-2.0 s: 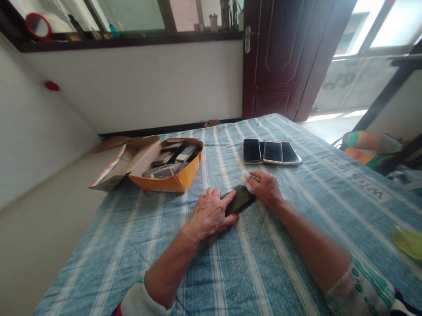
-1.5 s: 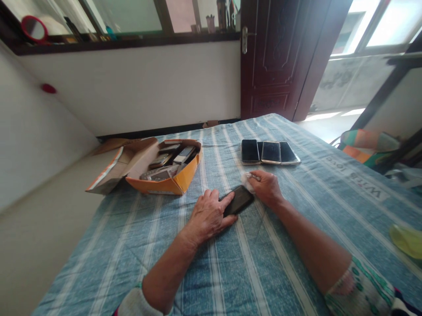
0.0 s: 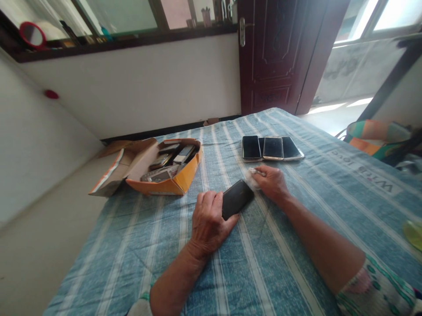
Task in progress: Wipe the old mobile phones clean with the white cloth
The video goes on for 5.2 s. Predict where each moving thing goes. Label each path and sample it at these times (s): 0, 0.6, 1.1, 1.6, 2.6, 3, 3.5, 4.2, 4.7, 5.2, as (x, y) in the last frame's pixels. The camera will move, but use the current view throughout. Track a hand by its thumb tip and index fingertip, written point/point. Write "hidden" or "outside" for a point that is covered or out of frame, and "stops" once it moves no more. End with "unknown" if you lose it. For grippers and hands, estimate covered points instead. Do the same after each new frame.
black mobile phone: (236, 199) (236, 200) (235, 201) (233, 203) (232, 205) (234, 204) (232, 206) stops
white cloth: (253, 176) (253, 175) (246, 183) (239, 185) (236, 194) (241, 189) (237, 197) (239, 191) (243, 195) (235, 189)
left hand: (234, 211)/(225, 196) (236, 212)/(226, 206) (236, 213)/(227, 209) (237, 214)/(225, 209) (239, 216)/(225, 212) (240, 218)/(227, 212) (240, 215)/(227, 214) (240, 218)/(228, 213) (241, 218)/(228, 212) (242, 215)/(228, 212)
right hand: (253, 172)/(250, 172) (253, 173)/(250, 168) (246, 177)/(241, 172) (239, 189)/(241, 191) (241, 197)/(240, 201) (246, 193)/(246, 196) (242, 204)/(241, 209) (244, 192)/(244, 193) (250, 196)/(248, 199) (241, 195)/(239, 203)

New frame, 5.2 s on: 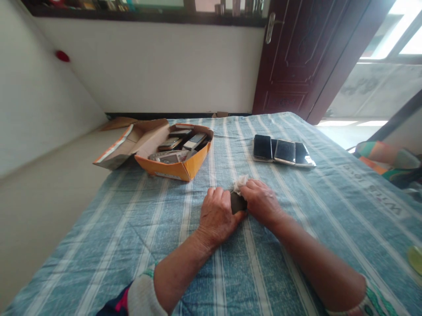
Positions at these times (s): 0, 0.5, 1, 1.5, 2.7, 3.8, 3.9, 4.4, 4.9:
black mobile phone: (237, 202) (235, 204) (234, 201) (239, 201) (249, 186) stops
white cloth: (241, 184) (235, 189) (237, 187) (242, 183) (240, 211) (218, 201) (217, 202) (218, 204) (234, 214)
left hand: (244, 210)/(231, 206) (236, 206)/(231, 197) (235, 207)/(230, 189) (245, 212)/(229, 195) (221, 199)/(222, 203) (169, 176)/(172, 177) (165, 174)/(169, 175) (168, 175)/(172, 177) (223, 195)/(229, 201)
right hand: (246, 191)/(243, 198) (234, 199)/(234, 205) (236, 199)/(236, 206) (247, 179)/(244, 175) (243, 198)/(235, 212) (238, 188)/(232, 201) (238, 189)/(234, 202) (238, 197)/(234, 200) (236, 198)/(230, 200)

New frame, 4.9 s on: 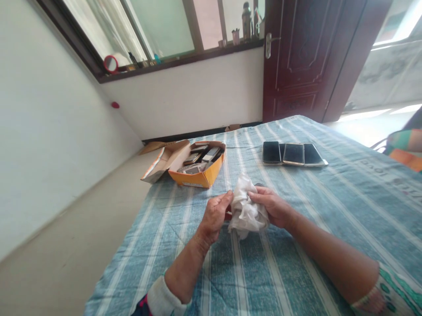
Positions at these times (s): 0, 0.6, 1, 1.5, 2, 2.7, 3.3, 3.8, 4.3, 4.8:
white cloth: (247, 209) (229, 203) (227, 205) (230, 208) (226, 239) (238, 209) (235, 220) (239, 201) (244, 196) (241, 197)
left hand: (236, 193)/(243, 200) (212, 186)/(212, 189) (214, 186)/(216, 189) (215, 187)/(227, 186) (230, 194)/(235, 209) (237, 200)/(231, 185) (238, 194)/(242, 194) (232, 195)/(230, 186) (236, 200)/(241, 199) (242, 210)/(244, 198)
right hand: (246, 195)/(243, 198) (253, 184)/(252, 186) (242, 204)/(242, 184) (262, 175)/(263, 171) (243, 228)/(230, 213) (251, 190)/(251, 195) (255, 184)/(249, 188) (258, 177)/(251, 181) (255, 179)/(249, 186) (248, 184)/(246, 194)

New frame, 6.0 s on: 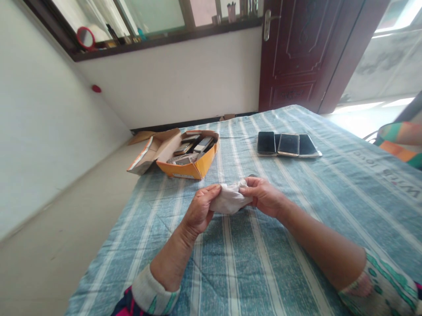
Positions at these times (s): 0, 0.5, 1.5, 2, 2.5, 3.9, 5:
black mobile phone: (249, 183) (249, 183) (249, 183) (240, 194) (237, 197) (243, 191) (238, 192)
white cloth: (231, 198) (231, 197) (236, 207) (247, 183) hidden (251, 175) (242, 186)
left hand: (225, 187)/(226, 193) (226, 185)/(229, 190) (234, 189)/(229, 182) (247, 206)/(235, 190) (243, 203)/(235, 199) stops
right hand: (238, 190)/(239, 189) (237, 191)/(240, 188) (234, 203)/(235, 199) (254, 181)/(252, 188) (237, 192)/(240, 197) (253, 175)/(253, 184) (242, 192)/(244, 200)

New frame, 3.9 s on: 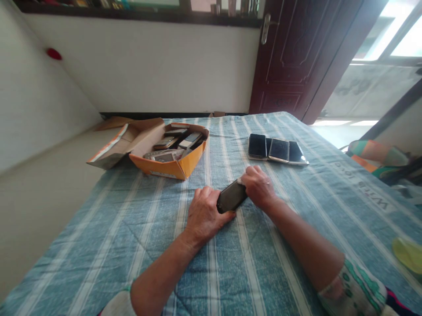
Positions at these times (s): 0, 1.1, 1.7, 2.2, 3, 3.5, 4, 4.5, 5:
black mobile phone: (231, 197) (226, 198) (234, 196) (234, 196) (228, 195) (230, 195) (229, 196) (231, 187) (228, 183)
white cloth: (241, 180) (230, 192) (249, 179) (255, 178) (231, 199) (234, 202) (242, 194) (244, 182) (236, 172)
left hand: (232, 212)/(222, 201) (231, 210)/(222, 203) (235, 217)/(223, 200) (231, 215)/(220, 194) (229, 210)/(219, 188) (232, 211)/(220, 197) (230, 212)/(221, 202) (229, 202)/(223, 191) (227, 192)/(220, 172)
right hand: (243, 180)/(242, 189) (231, 198)/(232, 207) (253, 176)/(247, 183) (260, 176)/(254, 182) (233, 204)/(234, 213) (240, 205)/(237, 213) (245, 199)/(244, 209) (251, 181)/(242, 185) (239, 171)/(238, 178)

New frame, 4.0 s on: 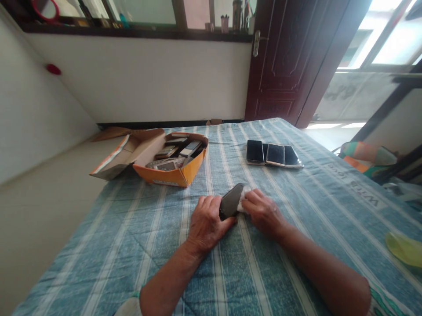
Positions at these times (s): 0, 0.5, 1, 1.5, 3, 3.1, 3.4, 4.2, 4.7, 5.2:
black mobile phone: (231, 201) (233, 192) (230, 188) (230, 188) (225, 192) (228, 190) (236, 185) (231, 178) (232, 174) (233, 174)
white cloth: (243, 198) (244, 186) (237, 177) (237, 179) hidden (231, 183) (257, 167) (242, 164) (227, 173) (248, 160)
left hand: (233, 216)/(224, 206) (231, 206)/(225, 196) (229, 197)/(222, 178) (229, 196)/(223, 180) (231, 196)/(224, 194) (231, 197)/(224, 193) (230, 197)/(224, 193) (225, 184)/(221, 190) (225, 183)/(224, 185) (224, 182)/(225, 181)
right hand: (247, 202)/(246, 213) (251, 185)/(243, 190) (240, 176)/(239, 183) (240, 178)/(239, 186) (230, 184)/(232, 191) (234, 181)/(235, 189) (261, 169)/(253, 169) (248, 167)/(238, 169) (230, 177)/(226, 184) (250, 164)/(243, 171)

